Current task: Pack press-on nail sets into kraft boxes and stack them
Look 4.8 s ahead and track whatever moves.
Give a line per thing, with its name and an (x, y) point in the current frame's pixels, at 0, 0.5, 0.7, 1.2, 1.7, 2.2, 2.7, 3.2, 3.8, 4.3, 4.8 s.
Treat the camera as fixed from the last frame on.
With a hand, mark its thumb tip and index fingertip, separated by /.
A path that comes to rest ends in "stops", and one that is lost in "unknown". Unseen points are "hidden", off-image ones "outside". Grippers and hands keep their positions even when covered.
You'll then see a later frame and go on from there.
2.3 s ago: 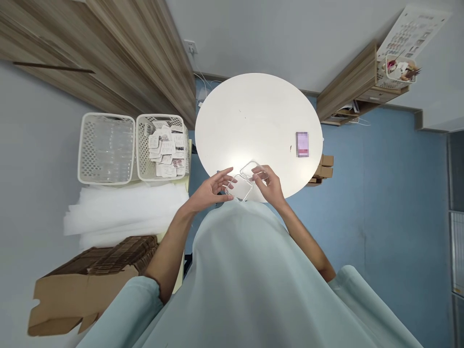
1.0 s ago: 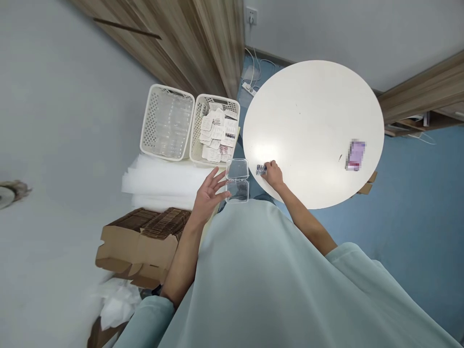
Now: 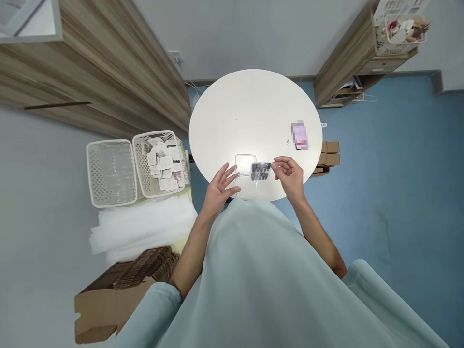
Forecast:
clear plastic hinged case: (246, 179) (253, 179) (252, 181) (247, 186) (237, 193) (231, 194) (227, 192) (231, 187) (222, 180) stops
dark press-on nail set: (260, 171) (253, 185) (252, 187) (246, 193) (237, 196) (231, 194) (227, 192) (231, 187) (222, 180) stops
left hand: (241, 187)/(229, 161) (248, 187)/(236, 160) (246, 188)/(235, 162) (238, 195)/(231, 168) (223, 194)/(222, 173) (215, 195)/(215, 172) (215, 195)/(212, 169) (219, 193)/(213, 168) (216, 185)/(210, 173) (222, 186)/(220, 179) (217, 198)/(213, 191)
right hand: (273, 163)/(273, 161) (265, 177)/(263, 177) (264, 180)/(261, 180) (259, 171)/(258, 170) (245, 185)/(244, 182) (239, 199)/(232, 191) (233, 206)/(227, 189) (231, 193)/(237, 196) (224, 182)/(227, 186) (229, 187)/(229, 189) (236, 193)/(235, 188)

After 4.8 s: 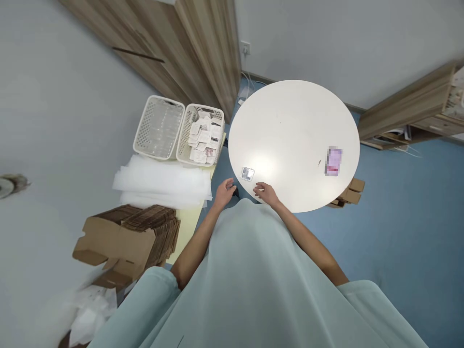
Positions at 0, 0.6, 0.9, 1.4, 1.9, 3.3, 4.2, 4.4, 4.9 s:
clear plastic hinged case: (248, 174) (248, 174) (248, 174) (248, 174) (248, 174) (248, 174) (248, 173) (249, 173) (271, 181)
dark press-on nail set: (248, 174) (248, 174) (248, 174) (248, 174) (248, 174) (248, 174) (249, 174) (249, 174) (271, 181)
white foam wrap sheet: (164, 180) (164, 180) (164, 180) (159, 181) (154, 183) (271, 170) (280, 165) stops
left hand: (236, 186)/(234, 178) (205, 201)/(199, 195) (177, 190)/(166, 187) (174, 189)/(168, 187) (164, 191)/(170, 191) (276, 177)/(276, 164) (244, 181)/(251, 169) (243, 179)/(250, 169) (267, 186)/(272, 172)
right hand: (254, 189)/(254, 185) (236, 194)/(234, 191) (226, 191)/(226, 188) (208, 191)/(211, 188) (199, 194)/(202, 191) (301, 177)/(298, 178) (295, 179)/(292, 180) (294, 181)/(293, 182) (291, 191)/(291, 192)

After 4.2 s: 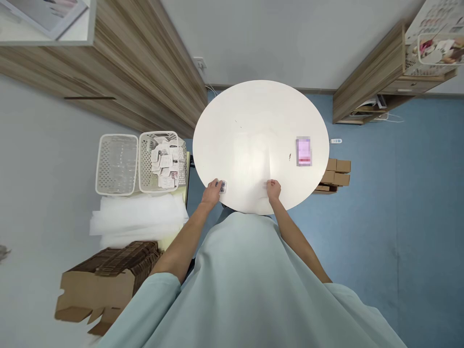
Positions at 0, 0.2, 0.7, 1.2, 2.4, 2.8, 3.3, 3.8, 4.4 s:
clear plastic hinged case: (221, 186) (222, 186) (246, 188) (248, 189) hidden hidden hidden hidden hidden
dark press-on nail set: (222, 187) (223, 186) (246, 188) (249, 190) hidden hidden hidden hidden hidden
white foam wrap sheet: (252, 169) (252, 167) (251, 166) (252, 168) (244, 167) stops
left hand: (217, 195)/(223, 181) (215, 194)/(222, 182) (241, 195)/(244, 179) (243, 196)/(249, 184) (236, 189)/(237, 190) (237, 189)/(237, 191) (238, 189)/(239, 183) (242, 203)/(248, 187) (240, 200)/(247, 190)
right hand: (269, 180)/(267, 181) (269, 182)/(270, 183) (269, 193)/(270, 194) (267, 195)/(267, 197) (245, 193)/(245, 194) (248, 190)/(251, 190) (249, 190)/(252, 190) (250, 189)/(254, 189) (254, 198)/(245, 191)

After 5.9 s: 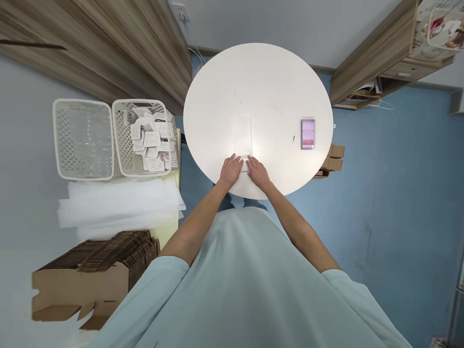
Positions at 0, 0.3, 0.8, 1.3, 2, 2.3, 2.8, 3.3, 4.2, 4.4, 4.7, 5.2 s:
white foam wrap sheet: (242, 150) (241, 159) (239, 162) (240, 159) (241, 166) (242, 177) (240, 172) (239, 173) (227, 172) (218, 165) (215, 162) (229, 160)
left hand: (239, 166)/(244, 161) (242, 185)/(243, 173) (242, 184)/(239, 175) (236, 170)/(235, 175) (241, 187)/(243, 172) (239, 196)/(242, 184) (238, 176)/(235, 180) (236, 177)/(239, 168) (222, 177)/(216, 174) (212, 173)/(208, 166) (208, 165)/(204, 160) (234, 167)/(230, 162)
right hand: (251, 171)/(245, 161) (251, 181)/(245, 171) (249, 181)/(247, 171) (247, 167)/(248, 160) (247, 184)/(244, 171) (246, 195)/(246, 184) (248, 177)/(249, 179) (245, 179)/(240, 170) (229, 182)/(228, 175) (219, 179)/(220, 167) (217, 174)/(218, 164) (236, 164)/(234, 162)

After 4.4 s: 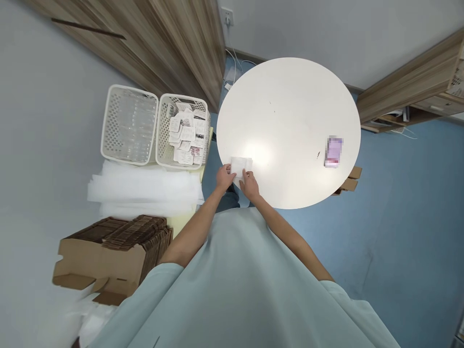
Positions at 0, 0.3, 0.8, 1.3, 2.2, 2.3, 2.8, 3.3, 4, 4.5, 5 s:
white foam wrap sheet: (241, 167) (239, 163) (253, 164) (241, 163) stops
kraft cardboard box: (100, 265) (100, 265) (100, 265) (100, 265) (100, 265) (100, 265) (99, 270) (101, 266) (90, 280) (30, 318) (245, 210)
left hand: (234, 173)/(231, 166) (232, 165)/(229, 160) (257, 172)/(254, 166) (244, 171)/(241, 162) (193, 229)/(192, 217) (186, 234)/(184, 223) (139, 272)/(130, 264) (133, 270)/(137, 261) (90, 308)/(106, 291) outside (240, 234)/(258, 230)
right hand: (241, 180)/(242, 169) (239, 176)/(241, 166) (259, 170)/(256, 167) (249, 171)/(244, 167) (235, 199)/(232, 189) (229, 204)/(226, 195) (166, 261)/(167, 244) (141, 283)/(134, 275) (155, 270)/(157, 267) (64, 328)/(110, 292) (286, 210)/(284, 214)

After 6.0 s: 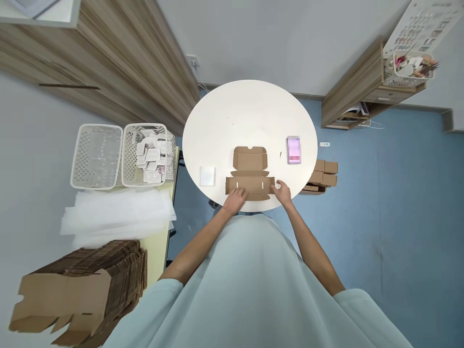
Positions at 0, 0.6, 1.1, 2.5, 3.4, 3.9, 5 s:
left hand: (242, 200)/(248, 192) (233, 197)/(239, 188) unknown
right hand: (272, 186)/(274, 181) (255, 176)/(259, 162) (255, 199)/(256, 172) (254, 195)/(256, 172) (254, 197)/(256, 172) (273, 188)/(273, 187) (264, 189)/(264, 191)

